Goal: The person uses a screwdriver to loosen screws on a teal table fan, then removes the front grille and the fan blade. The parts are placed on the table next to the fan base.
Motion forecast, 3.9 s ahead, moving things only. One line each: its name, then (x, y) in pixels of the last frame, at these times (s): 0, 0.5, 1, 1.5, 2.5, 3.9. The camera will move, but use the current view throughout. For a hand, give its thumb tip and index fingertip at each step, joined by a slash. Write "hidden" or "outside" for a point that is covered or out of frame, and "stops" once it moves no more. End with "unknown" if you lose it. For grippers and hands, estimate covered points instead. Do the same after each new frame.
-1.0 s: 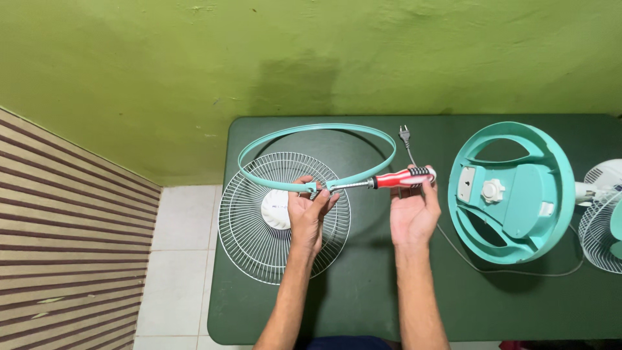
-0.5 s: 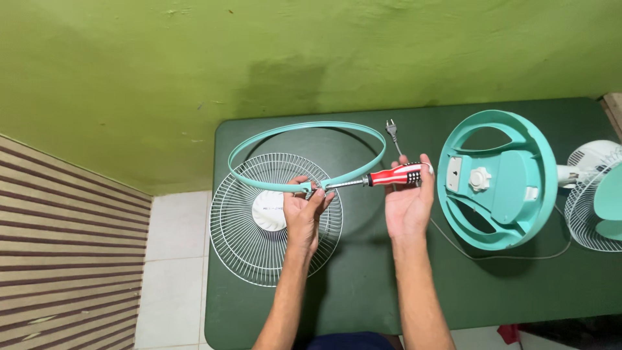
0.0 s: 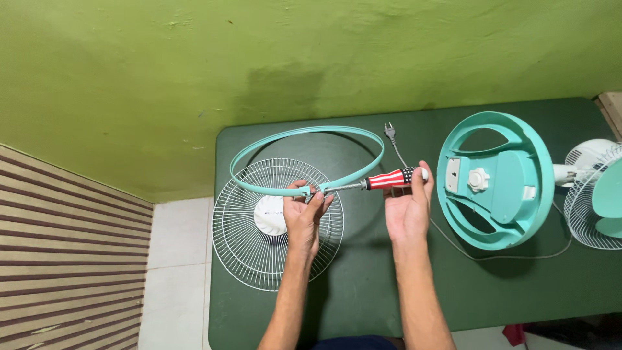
teal plastic grille clamp ring: (307, 160) (309, 161) (311, 163) (322, 161) (376, 154) (367, 159)
screwdriver with stars-and-stripes handle: (378, 182) (378, 181) (379, 184) (393, 183) (444, 170) (429, 179)
left hand: (319, 193)/(305, 181) (320, 194)/(305, 181) (323, 195)/(307, 182) (337, 194)/(320, 181) (395, 184)/(369, 171) (388, 189)/(362, 173)
right hand: (419, 172)/(421, 163) (419, 173)/(419, 158) (430, 179)/(424, 165) (441, 176)/(439, 161) (492, 160)/(486, 145) (474, 174)/(468, 160)

